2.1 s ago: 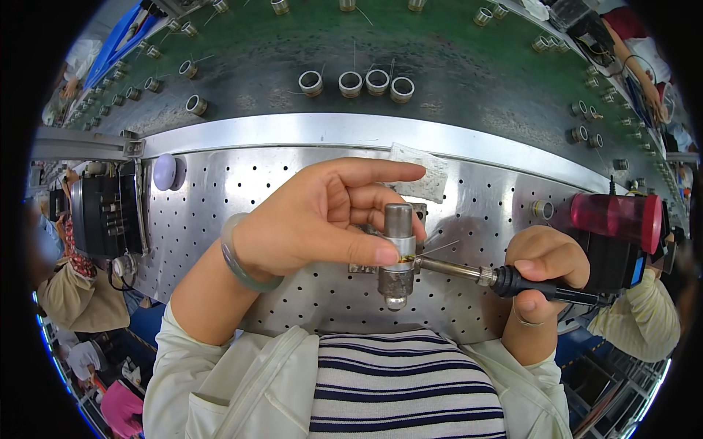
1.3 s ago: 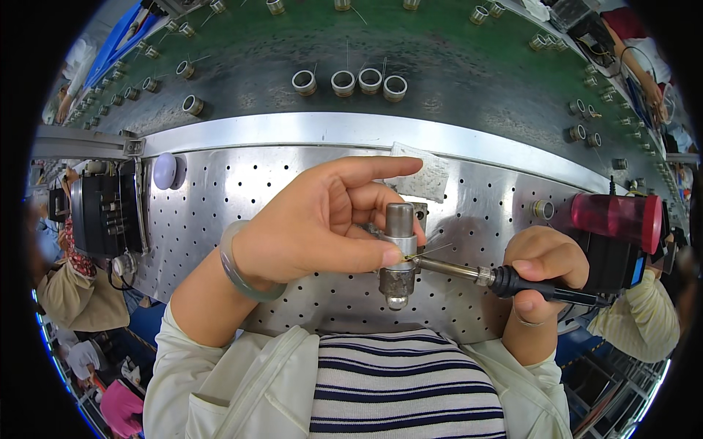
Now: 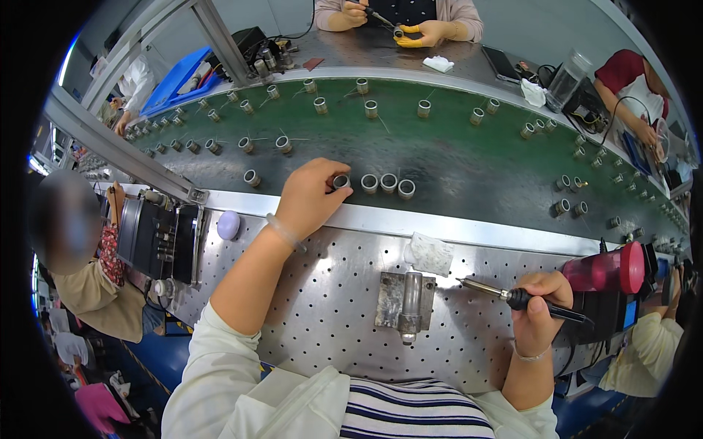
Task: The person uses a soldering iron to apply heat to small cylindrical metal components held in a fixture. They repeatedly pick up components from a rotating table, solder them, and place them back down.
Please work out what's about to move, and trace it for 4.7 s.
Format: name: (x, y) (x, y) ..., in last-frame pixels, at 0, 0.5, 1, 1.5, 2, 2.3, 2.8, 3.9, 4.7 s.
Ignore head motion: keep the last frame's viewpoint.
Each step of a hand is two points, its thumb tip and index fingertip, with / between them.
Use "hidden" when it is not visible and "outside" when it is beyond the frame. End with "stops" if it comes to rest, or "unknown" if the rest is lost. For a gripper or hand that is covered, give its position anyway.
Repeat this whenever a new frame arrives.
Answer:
black-handled soldering iron: (518, 299) (519, 306) (501, 322) (491, 326) (492, 324) (494, 325) (493, 325) (494, 328) (497, 320)
small metal cylinder with wire leads: (341, 183) (428, 262) (416, 302) (417, 304) stops
left hand: (347, 193)/(345, 171) (421, 265)/(437, 252) (413, 302)/(432, 269) (406, 312)/(414, 297) (406, 318)/(415, 299) (404, 317)/(409, 301) (403, 313)/(414, 298) (417, 310)/(446, 258) (412, 308)/(438, 257)
right hand: (532, 301)/(532, 292) (532, 308)/(531, 297) (507, 329)/(514, 310) (491, 336)/(501, 313) (492, 335)/(504, 311) (493, 339)/(505, 313) (492, 336)/(504, 313) (491, 341)/(506, 319) (496, 332)/(509, 308)

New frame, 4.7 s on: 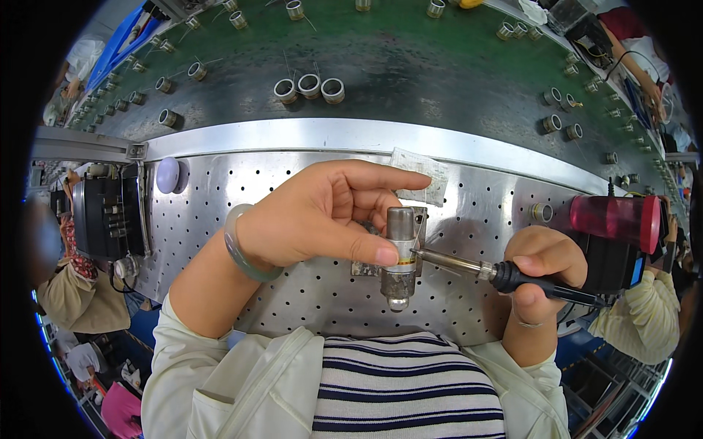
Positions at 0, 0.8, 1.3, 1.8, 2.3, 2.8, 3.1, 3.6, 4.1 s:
black-handled soldering iron: (506, 277) (503, 285) (505, 282) (518, 279) (541, 245) (539, 244) (539, 246) (534, 246) (537, 254)
small metal cylinder with wire leads: (401, 255) (404, 253) (404, 252) (406, 252) (210, 47) (219, 56) stops
small metal cylinder with wire leads: (309, 86) (309, 86) (309, 86) (309, 86) (309, 86) (309, 86) (270, 83) (428, 219) (424, 243)
left hand: (387, 262)/(419, 183) (394, 263)/(422, 178) (394, 262)/(420, 177) (401, 261)/(428, 179) (231, 53)/(225, 34) (280, 100)/(282, 65) (283, 103)/(273, 82) (387, 226)/(411, 204) (404, 248)/(438, 185)
right hand: (504, 294)/(523, 261) (501, 304)/(520, 273) (503, 303)/(520, 269) (524, 292)/(538, 264) (559, 255)/(556, 234) (554, 250)/(552, 235) (554, 253)/(554, 236) (539, 250)/(544, 238) (546, 257)/(552, 247)

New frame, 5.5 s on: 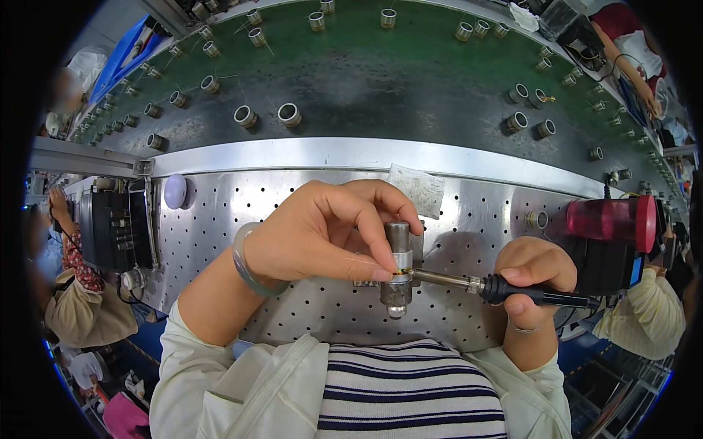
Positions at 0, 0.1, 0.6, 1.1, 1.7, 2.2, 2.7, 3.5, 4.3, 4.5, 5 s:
black-handled soldering iron: (497, 289) (497, 289) (498, 290) (515, 281) (507, 281) (505, 282) (509, 280) (511, 279) (543, 262) (542, 262) (549, 260)
small metal cylinder with wire leads: (400, 263) (401, 263) (401, 263) (404, 262) (407, 262) (410, 260) (415, 259) (422, 258) (231, 70) stops
small metal cylinder with wire leads: (289, 114) (289, 114) (289, 114) (289, 114) (289, 114) (289, 114) (289, 114) (289, 114) (289, 114) (289, 114) (421, 211)
left hand: (384, 284)/(388, 263) (384, 284)/(389, 263) (394, 269)/(429, 198) (389, 266)/(424, 193) (398, 274)/(426, 197) (403, 270)/(428, 197) (407, 270)/(430, 196) (420, 264)/(435, 194) (239, 82)/(239, 61) (254, 124)/(268, 94) (408, 218)/(428, 190)
right hand: (495, 303)/(510, 274) (495, 305)/(510, 276) (494, 306)/(512, 281) (519, 295)/(531, 266) (507, 295)/(520, 268) (502, 303)/(518, 273) (509, 299)/(522, 269) (509, 300)/(524, 269) (559, 270)/(556, 249) (558, 268)/(553, 250) (566, 264)/(561, 249)

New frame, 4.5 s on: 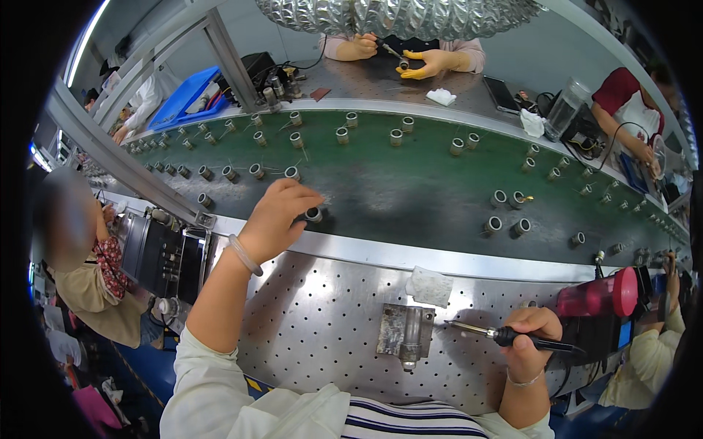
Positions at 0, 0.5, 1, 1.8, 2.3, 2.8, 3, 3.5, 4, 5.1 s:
black-handled soldering iron: (506, 336) (511, 334) (487, 352) (486, 354) (487, 354) (487, 356) (488, 356) (504, 352) (504, 352) (498, 353)
small metal cylinder with wire leads: (313, 214) (413, 298) (411, 334) (418, 335) (420, 334) (420, 336) (421, 336) (423, 335) (426, 335) (429, 335)
left hand: (302, 220)/(316, 200) (406, 304)/(424, 285) (405, 331)/(426, 300) (406, 343)/(409, 332) (408, 340)/(425, 319) (416, 334)/(441, 290) (416, 335)/(440, 289) (417, 340)/(446, 290) (419, 334)/(444, 292) (424, 340)/(447, 292)
right hand: (517, 339)/(518, 327) (523, 335)/(523, 325) (491, 358)/(500, 343) (486, 363)/(496, 344) (485, 364)/(496, 345) (485, 368)/(496, 349) (484, 369)/(498, 349) (504, 362)/(514, 343) (507, 361)/(515, 342) (496, 366)/(508, 345)

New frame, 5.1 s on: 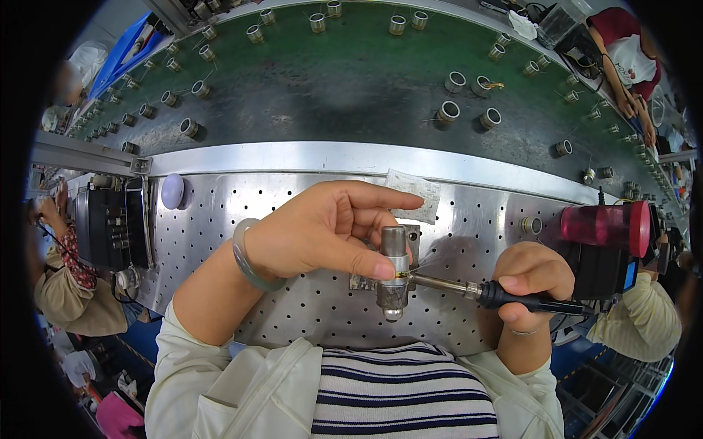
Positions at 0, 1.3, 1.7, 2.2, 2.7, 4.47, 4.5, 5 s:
black-handled soldering iron: (492, 294) (496, 290) (515, 279) (511, 244) (526, 200) (526, 200) (527, 198) (547, 214)
small metal cylinder with wire leads: (394, 269) (403, 268) (391, 258) (221, 82) (201, 84) stops
left hand: (388, 278)/(417, 204) (401, 276)/(421, 199) (384, 256)/(418, 182) (231, 95)/(218, 69) (321, 150)/(326, 146) (316, 138)/(320, 138) (314, 138)/(318, 138) (331, 140)/(327, 140)
right hand: (490, 312)/(506, 284) (496, 306)/(509, 280) (531, 287)/(534, 264) (518, 242)/(522, 236) (529, 195)/(526, 200) (530, 195)/(528, 197) (529, 193)/(527, 196) (559, 213)/(561, 207)

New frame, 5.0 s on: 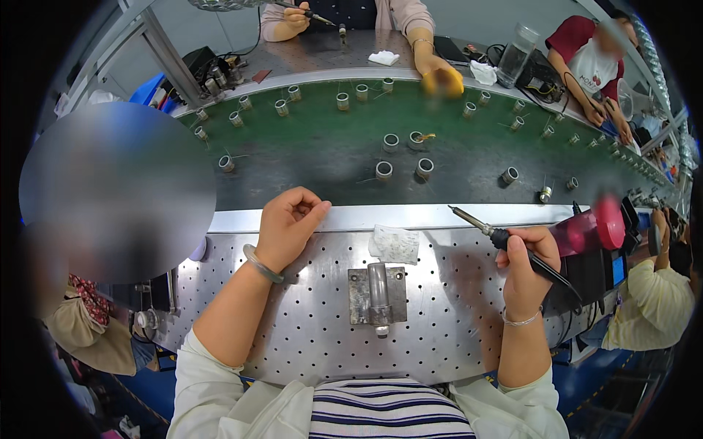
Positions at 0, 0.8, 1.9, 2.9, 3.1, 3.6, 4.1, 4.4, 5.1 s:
black-handled soldering iron: (502, 239) (502, 249) (501, 258) (491, 249) (492, 263) (487, 270) (485, 300) (472, 310) (472, 310)
small metal cylinder with wire leads: (383, 170) (281, 190) hidden (266, 196) stops
pair of small metal cylinders with yellow tape: (403, 142) (403, 142) (364, 142) (266, 150) stops
small metal cylinder with wire leads: (424, 169) (424, 169) (424, 169) (403, 166) (385, 204) (381, 260) (384, 295) stops
left hand: (323, 208)/(320, 208) (300, 197)/(290, 182) (353, 147)/(366, 142) (400, 176)/(413, 156) (380, 209)/(386, 199) (369, 273)/(393, 250) (382, 293)/(401, 263) (378, 299)/(385, 277) (374, 311)/(380, 291)
right hand: (512, 236)/(514, 231) (515, 246)/(514, 241) (514, 255)/(516, 250) (499, 246)/(503, 242) (500, 261)/(504, 254) (500, 269)/(499, 259) (500, 305)/(499, 283) (474, 330)/(482, 297) (472, 333)/(484, 299)

